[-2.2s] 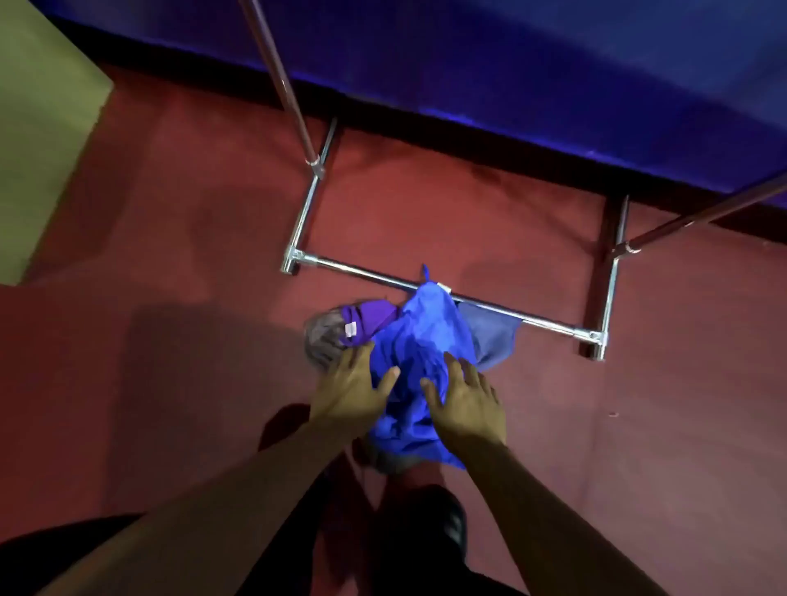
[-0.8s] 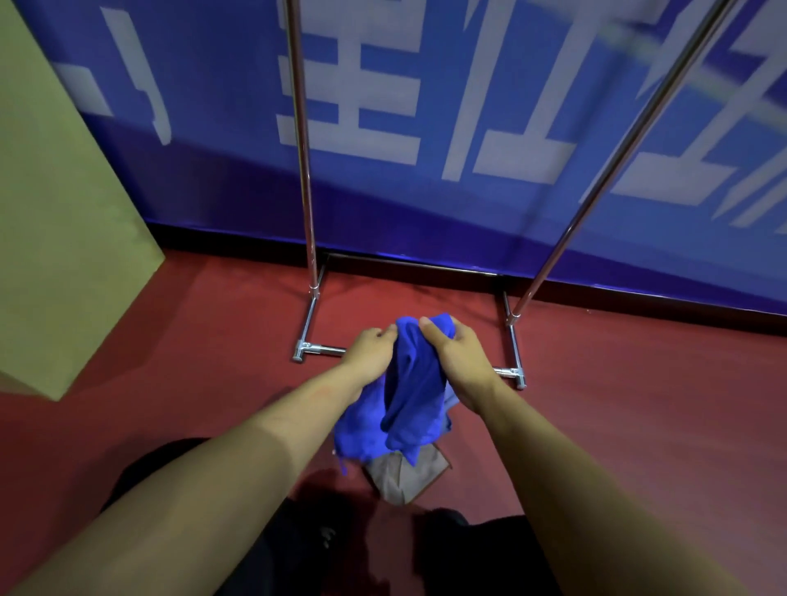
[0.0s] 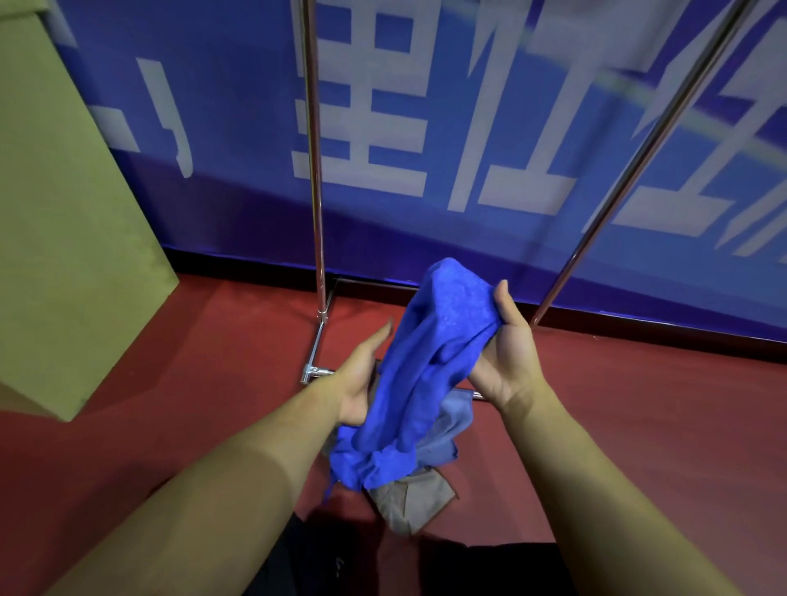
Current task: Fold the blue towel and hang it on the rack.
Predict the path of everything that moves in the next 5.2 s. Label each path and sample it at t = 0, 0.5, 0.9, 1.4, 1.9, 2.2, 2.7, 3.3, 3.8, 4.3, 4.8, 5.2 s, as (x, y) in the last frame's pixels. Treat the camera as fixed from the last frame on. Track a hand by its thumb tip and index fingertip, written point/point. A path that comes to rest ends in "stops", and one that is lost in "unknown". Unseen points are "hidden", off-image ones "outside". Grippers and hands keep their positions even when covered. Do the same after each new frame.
blue towel: (433, 350) (420, 354) (413, 357) (409, 345) (415, 343) (427, 332) (439, 330) (442, 324) (451, 318) (442, 340) (424, 356) (414, 354)
left hand: (404, 328)/(424, 365) (383, 344)/(396, 335) (364, 299)/(365, 319) (341, 291)/(338, 302) (330, 290)/(324, 290) (339, 303)/(341, 273) (344, 295)/(345, 277) (342, 283)/(339, 267) (335, 267)/(336, 254) (356, 303)/(350, 259) (341, 309)/(324, 260) (339, 305)/(339, 288)
right hand: (495, 281)/(439, 288) (468, 338)/(461, 321) (471, 332)/(466, 338) (499, 321)/(497, 317) (513, 327)/(513, 309) (530, 321)/(534, 308) (540, 318)/(550, 305) (550, 312)/(568, 299) (575, 295)/(586, 288) (554, 314)/(558, 304) (526, 337)/(532, 323) (510, 362)/(511, 336)

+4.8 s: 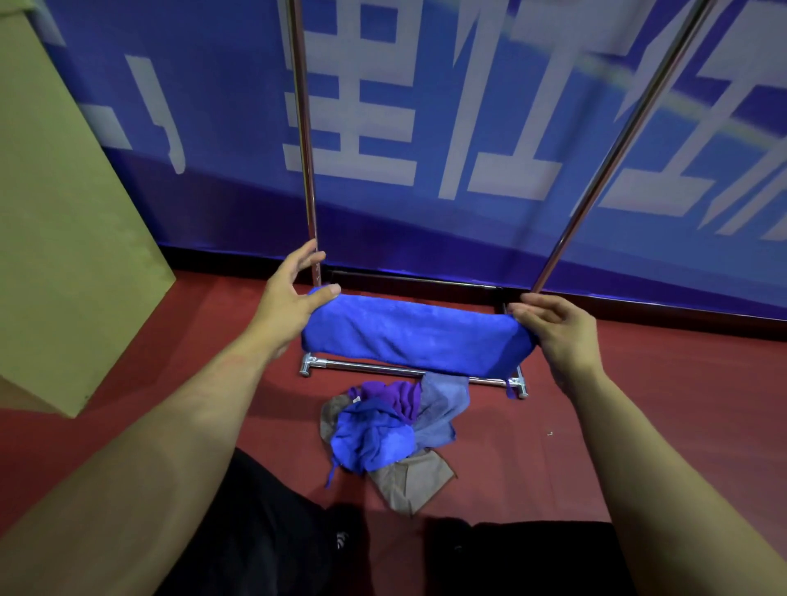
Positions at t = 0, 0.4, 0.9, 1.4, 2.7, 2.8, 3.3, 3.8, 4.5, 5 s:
blue towel: (418, 335) (409, 334) (415, 335) (412, 344) (417, 329) (419, 333) (364, 354) (388, 395) (370, 379) (387, 379)
left hand: (336, 293)/(318, 246) (335, 289)/(334, 272) (343, 314)/(341, 291) (344, 320)/(342, 309) (342, 279)/(324, 299) (349, 283)/(336, 295) (394, 326)/(380, 326) (413, 349)/(398, 351) (347, 291)/(337, 315) (362, 370)/(368, 370)
right hand: (514, 314)/(520, 300) (499, 338)/(500, 314) (512, 329)/(503, 317) (479, 349)/(486, 341) (506, 306)/(513, 319) (503, 320)/(516, 336) (468, 364)/(472, 359) (418, 391)/(414, 343) (399, 390)/(385, 324) (401, 349)/(394, 326)

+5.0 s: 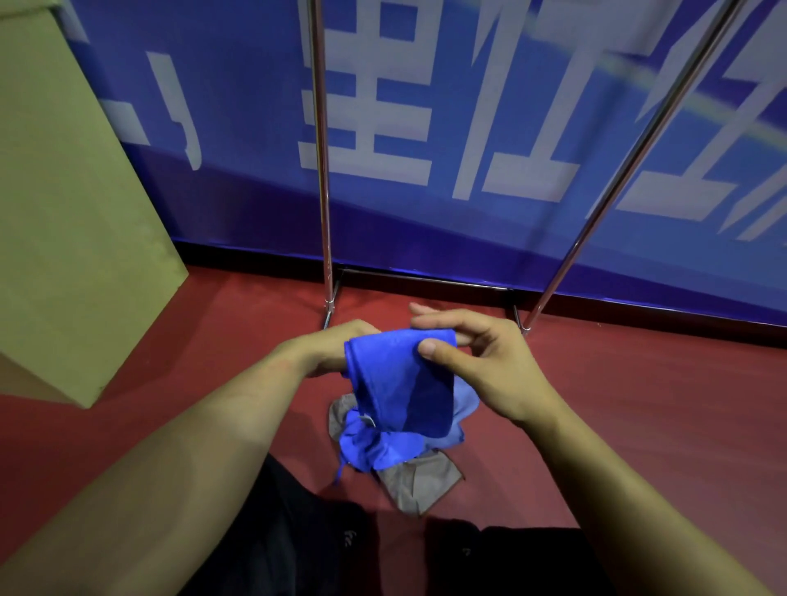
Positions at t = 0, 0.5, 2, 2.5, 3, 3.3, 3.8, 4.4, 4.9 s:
blue towel: (403, 379) (419, 364) (452, 336) (456, 300) (422, 175) outside outside outside outside
left hand: (376, 369)/(382, 369) (362, 396)/(350, 383) (437, 290)/(427, 280) (448, 300)/(464, 292) (388, 136)/(403, 125) outside outside outside (378, 105)/(373, 90)
right hand: (420, 350)/(413, 326) (434, 331)/(436, 295) (469, 304)/(460, 324) (463, 295)/(446, 294) (456, 142)/(439, 140) outside outside outside (414, 92)/(423, 83)

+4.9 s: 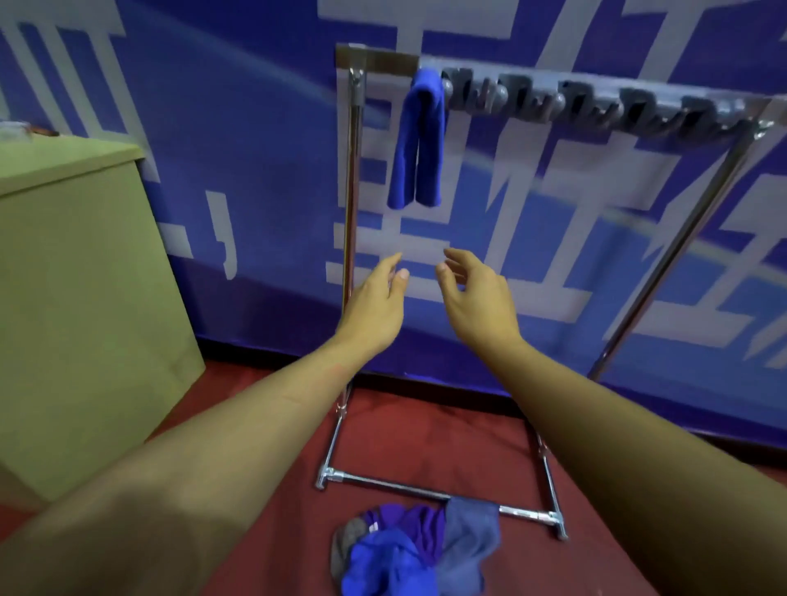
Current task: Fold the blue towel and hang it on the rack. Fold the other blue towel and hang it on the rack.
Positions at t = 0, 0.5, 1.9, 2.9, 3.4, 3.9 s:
blue towel: (387, 566) (387, 566) (425, 514) (460, 557) (418, 483) (413, 478)
left hand: (405, 271)/(401, 252) (397, 463)/(394, 450) (429, 529)/(418, 515) (474, 495)/(475, 503) (407, 420)/(419, 434) (393, 430)/(406, 433)
right hand: (439, 264)/(446, 251) (425, 483)/(431, 467) (439, 454)/(449, 482) (485, 433)/(450, 464) (478, 459)/(424, 521) (463, 467)/(452, 452)

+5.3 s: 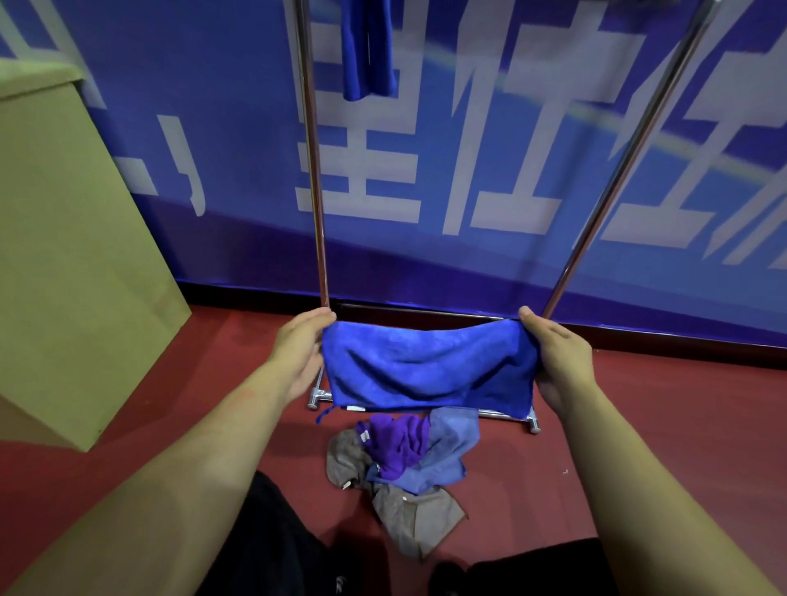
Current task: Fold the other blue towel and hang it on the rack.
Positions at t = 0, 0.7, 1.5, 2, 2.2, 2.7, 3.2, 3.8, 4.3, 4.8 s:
blue towel: (430, 366) (429, 340) (433, 342) (427, 343) (427, 343) (422, 351) (423, 361) (422, 353) (423, 345) (343, 419)
left hand: (334, 319)/(336, 310) (325, 303)/(319, 289) (320, 299)/(329, 281) (333, 326)/(325, 278) (331, 320)/(307, 274) (333, 324)/(332, 304) (350, 348)/(344, 324) (345, 332)/(343, 337) (339, 310)/(335, 314) (384, 391)/(376, 382)
right hand: (518, 314)/(517, 319) (533, 305)/(536, 300) (543, 301)/(545, 295) (510, 333)/(530, 295) (518, 328)/(540, 297) (504, 339)/(511, 321) (492, 366)/(498, 343) (500, 339)/(505, 350) (509, 331)/(516, 336) (454, 375)/(458, 357)

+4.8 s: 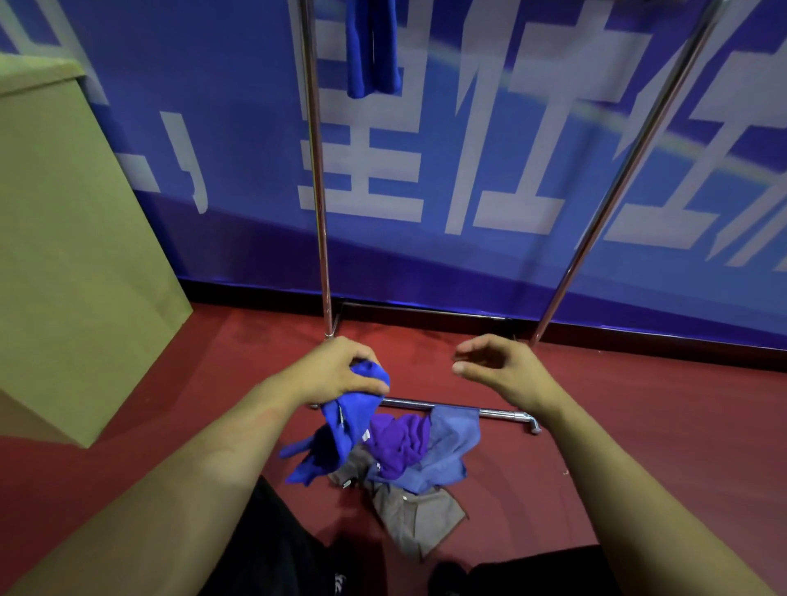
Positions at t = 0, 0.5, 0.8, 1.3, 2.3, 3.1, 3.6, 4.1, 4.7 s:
blue towel: (344, 418) (391, 429) (375, 425) (378, 402) (424, 353) (421, 337) (419, 340) (434, 339) (464, 196)
left hand: (386, 390)/(378, 381) (405, 380)/(397, 378) (364, 353)/(358, 359) (375, 379)/(378, 380) (374, 322)/(376, 331) (399, 348)/(416, 309) (409, 342)/(418, 330) (430, 336)/(442, 319) (434, 171)/(448, 167)
right hand: (457, 374)/(460, 356) (409, 453)/(402, 430) (407, 452)/(396, 425) (391, 391)/(382, 362) (431, 334)/(434, 305) (450, 313)/(440, 290) (436, 325)/(429, 329) (431, 319)/(421, 325) (490, 176)/(473, 188)

